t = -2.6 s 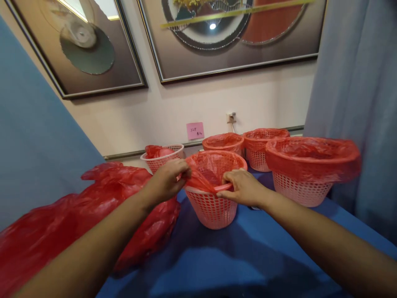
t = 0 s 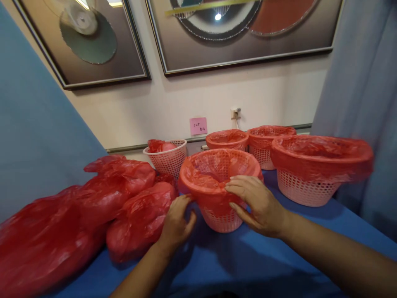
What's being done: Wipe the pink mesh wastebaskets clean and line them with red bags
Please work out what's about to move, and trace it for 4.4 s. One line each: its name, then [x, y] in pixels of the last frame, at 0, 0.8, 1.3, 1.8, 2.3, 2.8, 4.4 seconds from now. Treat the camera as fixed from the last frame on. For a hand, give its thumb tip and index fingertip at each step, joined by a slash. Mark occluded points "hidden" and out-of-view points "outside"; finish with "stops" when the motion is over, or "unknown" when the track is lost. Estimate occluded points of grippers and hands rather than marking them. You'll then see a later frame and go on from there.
pink mesh wastebasket: [221, 201] [221, 201] [222, 202] [221, 201] [222, 201] [220, 201] [222, 187]
red plastic bag: [218, 176] [218, 177] [220, 176] [218, 176] [218, 176] [215, 177] [216, 166]
left hand: [188, 208]/[193, 201] [207, 183]/[196, 196] [186, 168]/[192, 173] [188, 168]/[191, 174] [203, 201]/[205, 183] [182, 189]/[183, 188] unknown
right hand: [236, 203]/[225, 191] [230, 194]/[222, 178] [228, 197]/[229, 188] [248, 168]/[242, 168] [251, 175]/[245, 170] [252, 175]/[243, 174] [240, 186]/[239, 163]

